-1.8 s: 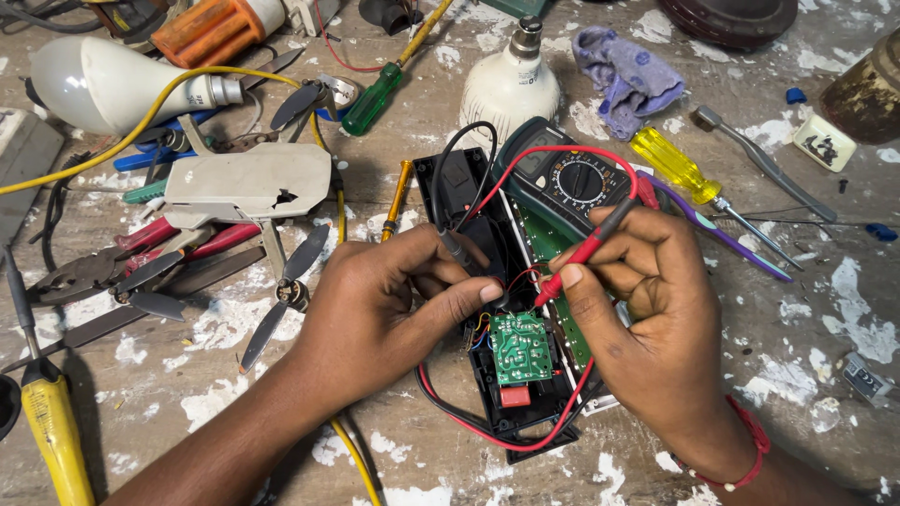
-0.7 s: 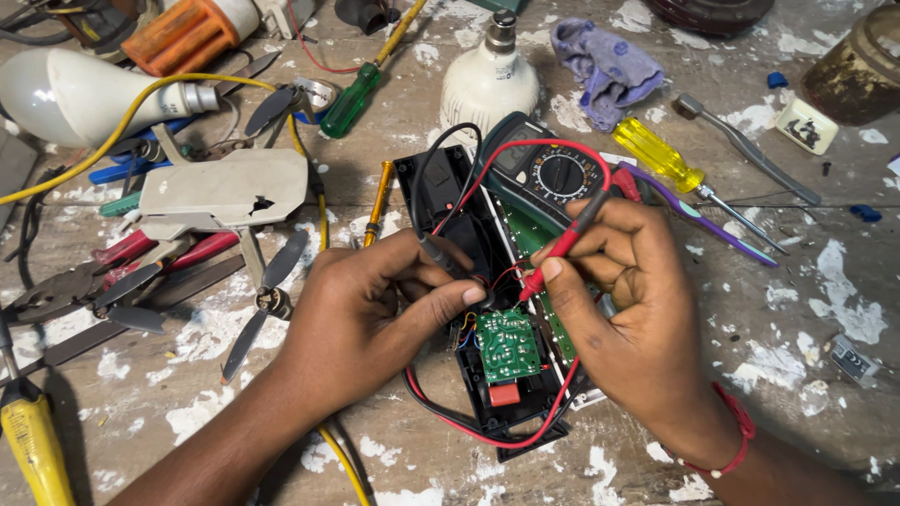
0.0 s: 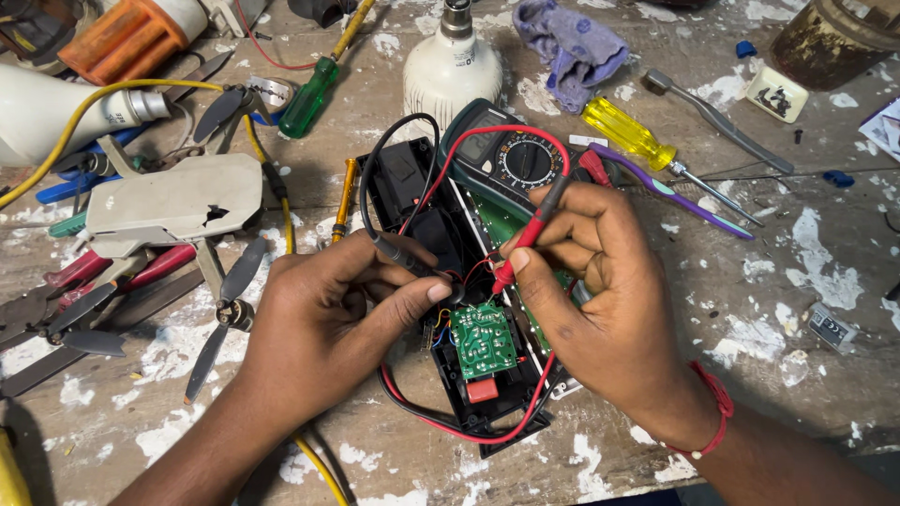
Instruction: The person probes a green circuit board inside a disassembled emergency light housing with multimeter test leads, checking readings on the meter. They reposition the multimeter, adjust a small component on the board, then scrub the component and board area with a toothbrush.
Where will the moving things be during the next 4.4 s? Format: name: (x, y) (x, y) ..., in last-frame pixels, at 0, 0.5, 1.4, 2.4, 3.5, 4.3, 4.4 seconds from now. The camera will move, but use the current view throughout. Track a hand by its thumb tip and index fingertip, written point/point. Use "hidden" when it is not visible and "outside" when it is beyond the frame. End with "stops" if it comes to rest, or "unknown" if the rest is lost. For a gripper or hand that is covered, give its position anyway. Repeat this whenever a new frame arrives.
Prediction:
red test probe: (527, 239) (527, 241) (567, 239) (527, 279) (514, 290) (509, 288) (507, 293)
black test probe: (409, 261) (408, 260) (359, 241) (421, 275) (431, 286) (424, 286) (423, 286)
left hand: (434, 292)/(419, 272) (435, 290)/(419, 270) (385, 253)/(363, 276) (449, 303)/(417, 317) (456, 315)/(415, 334) (451, 317)/(419, 332) (449, 317)/(417, 331)
right hand: (520, 256)/(539, 201) (521, 257)/(542, 197) (567, 240)/(596, 191) (530, 305)/(525, 234) (519, 322)/(515, 252) (508, 327)/(506, 255) (507, 325)/(505, 255)

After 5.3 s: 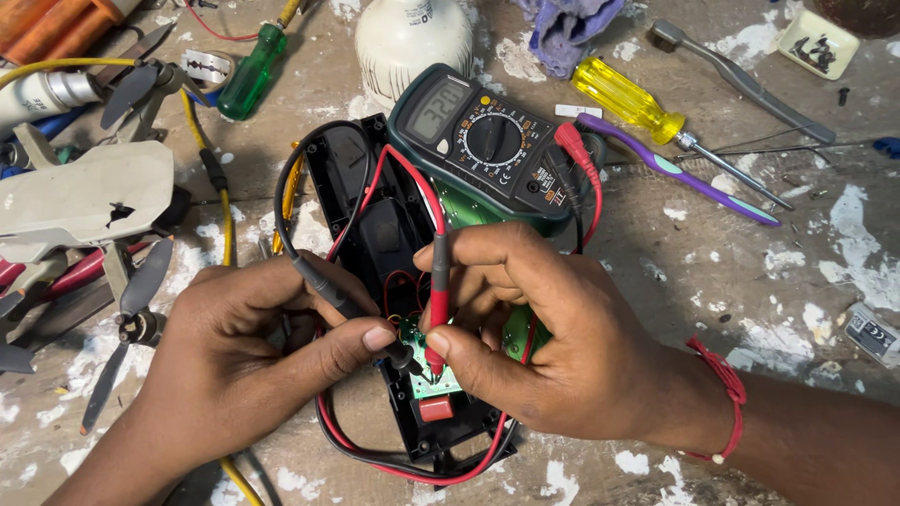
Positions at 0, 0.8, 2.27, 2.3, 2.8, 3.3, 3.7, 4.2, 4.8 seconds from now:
red test probe: (439, 306) (479, 244) (521, 219) (516, 226) (681, 61) outside outside (637, 48) (571, 104)
black test probe: (342, 302) (314, 271) (463, 214) (458, 226) (661, 64) outside outside (596, 86) (527, 91)
left hand: (365, 340)/(354, 337) (345, 292)/(344, 279) (333, 323)/(178, 146) (337, 328)/(204, 159) (313, 284)/(303, 234) (296, 413)/(347, 239) outside (269, 1)/outside (322, 85)/outside
right hand: (441, 344)/(435, 261) (478, 261)/(501, 164) (553, 235)/(510, 182) (545, 246)/(501, 197) (729, 57)/(685, 35) outside (732, 14)/outside (624, 88)/(605, 70) (494, 190)/(547, 102)

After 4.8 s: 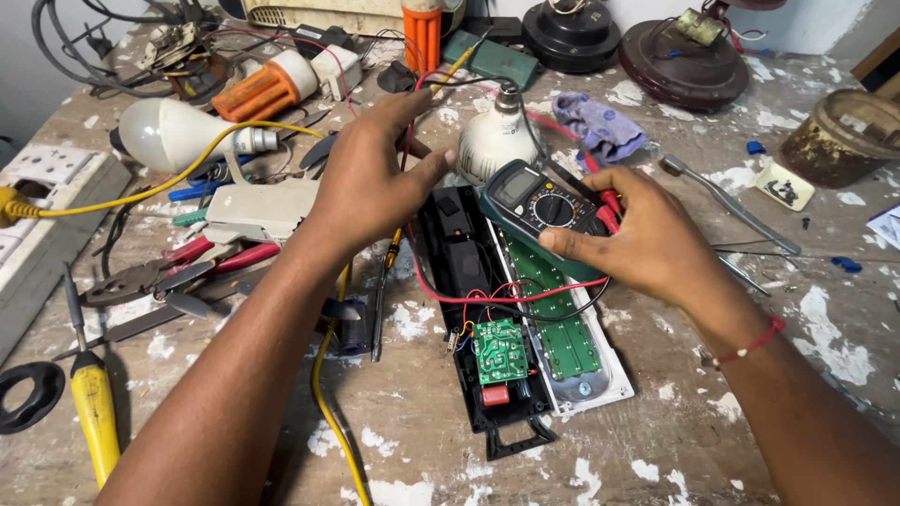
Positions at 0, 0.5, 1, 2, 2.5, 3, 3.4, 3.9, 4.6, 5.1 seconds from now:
dark green digital multimeter: (551, 214) (587, 164) (838, 141) (710, 185) (710, 190) stops
red test probe: (606, 197) (642, 163) outside (814, 173) (776, 180) hidden hidden hidden hidden hidden
black test probe: (577, 184) (623, 145) outside (799, 151) (761, 158) (757, 165) (747, 171) stops
small green circuit board with red capacitor: (501, 351) (501, 351) (501, 351) (501, 351) (501, 351) (501, 351) (501, 351) (501, 351) (504, 301) (506, 344)
left hand: (448, 160)/(426, 96) (455, 158)/(444, 95) (646, 111)/(660, 71) (620, 195)/(606, 171) (503, 186)/(504, 163) (449, 209)/(451, 186) (448, 223)/(455, 191) (429, 227)/(450, 189) (435, 233)/(450, 194) (435, 233)/(448, 198)
right hand: (548, 246)/(587, 195) (571, 206)/(621, 161) (808, 165)/(867, 134) (694, 216)/(755, 170) (709, 189)/(774, 164) (712, 186)/(774, 176) (690, 180)/(724, 155) (533, 376)/(510, 295) (536, 306)/(518, 296) (536, 374)/(505, 336)

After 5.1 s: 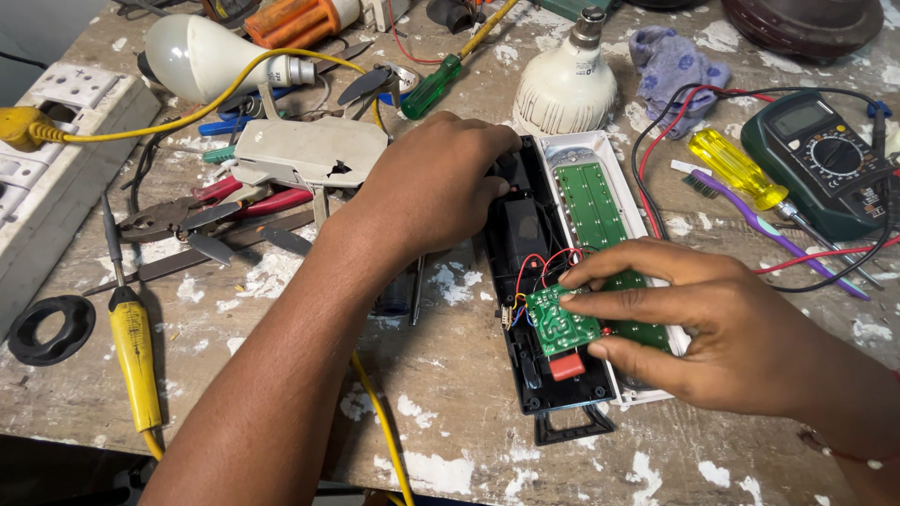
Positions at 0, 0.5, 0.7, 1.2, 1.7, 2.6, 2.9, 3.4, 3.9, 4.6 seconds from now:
small black rectangular battery: (513, 173) (513, 173) (513, 173) (513, 173) (513, 173) (513, 173) (505, 162) (507, 161) (519, 147) (508, 158)
left hand: (489, 188)/(507, 148) (487, 185)/(509, 149) (488, 187)/(507, 151) (485, 186)/(507, 150) (487, 190)/(502, 157) (466, 206)/(470, 173) (470, 204)/(475, 178) (476, 197)/(483, 178) (488, 179)/(490, 153) (364, 49)/(388, 12)
right hand: (600, 357)/(566, 312) (596, 368)/(575, 325) (595, 364)/(574, 324) (598, 369)/(569, 286) (590, 369)/(558, 294) (550, 179)/(553, 159) (528, 175)/(547, 167) (524, 165)/(537, 187) (532, 133)/(539, 160) (552, 161)/(481, 144)

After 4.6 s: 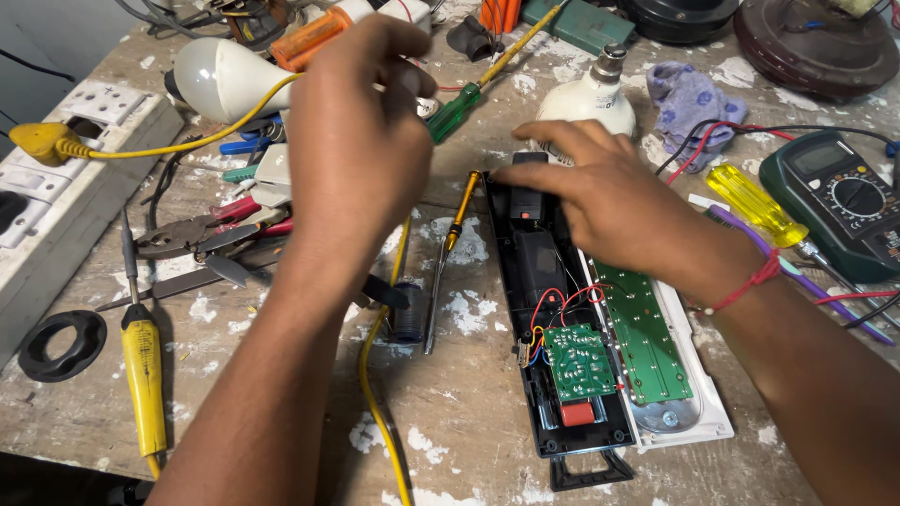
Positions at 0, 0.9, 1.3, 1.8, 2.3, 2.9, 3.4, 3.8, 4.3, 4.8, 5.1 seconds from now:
small black rectangular battery: (527, 190) (534, 197) (561, 186) (613, 186) (651, 237) (663, 270) (663, 264) (660, 262) (659, 262) stops
left hand: (391, 81)/(417, 47) (467, 125)/(488, 105) (511, 179)/(530, 168) (560, 237)/(569, 215) (623, 291)/(593, 289) (634, 291)/(620, 298) (632, 288)/(613, 296) (632, 283)/(618, 289) (630, 276)/(610, 282) (629, 274)/(610, 278) (631, 275)/(618, 282)
right hand: (572, 195)/(502, 175) (555, 207)/(522, 172) (581, 207)/(553, 166) (625, 205)/(598, 167) (673, 251)/(656, 207) (680, 295)/(654, 250) (681, 293)/(654, 249) (680, 289)/(647, 244) (681, 286)/(646, 236) (653, 306)/(636, 231) (641, 300)/(636, 233)

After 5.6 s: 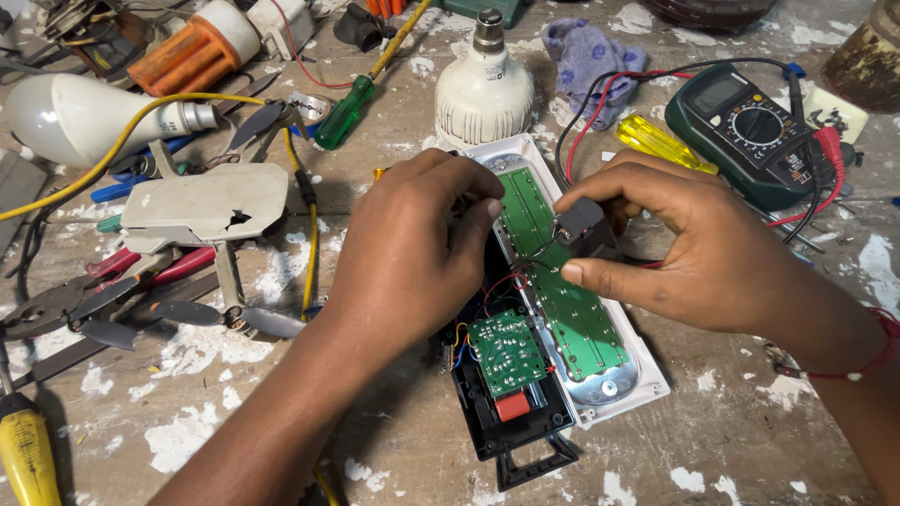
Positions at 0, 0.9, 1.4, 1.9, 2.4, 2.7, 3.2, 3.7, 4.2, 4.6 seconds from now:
small black rectangular battery: (584, 229) (579, 248) (581, 277) (585, 286) stops
left hand: (486, 213)/(488, 199) (467, 207)/(460, 179) (471, 210)/(464, 180) (481, 213)/(477, 182) (501, 224)/(500, 187) (499, 225)/(492, 180) (506, 232)/(495, 186) (523, 235)/(501, 188) (529, 233)/(504, 184) (525, 225)/(508, 182)
right hand: (572, 281)/(566, 213) (571, 289)/(565, 236) (575, 317)/(573, 258) (582, 334)/(566, 269) (586, 346)/(558, 265) (597, 339)/(578, 266) (636, 353)/(593, 264) (820, 124)/(850, 89) (860, 119)/(871, 110) (781, 122)/(789, 123)

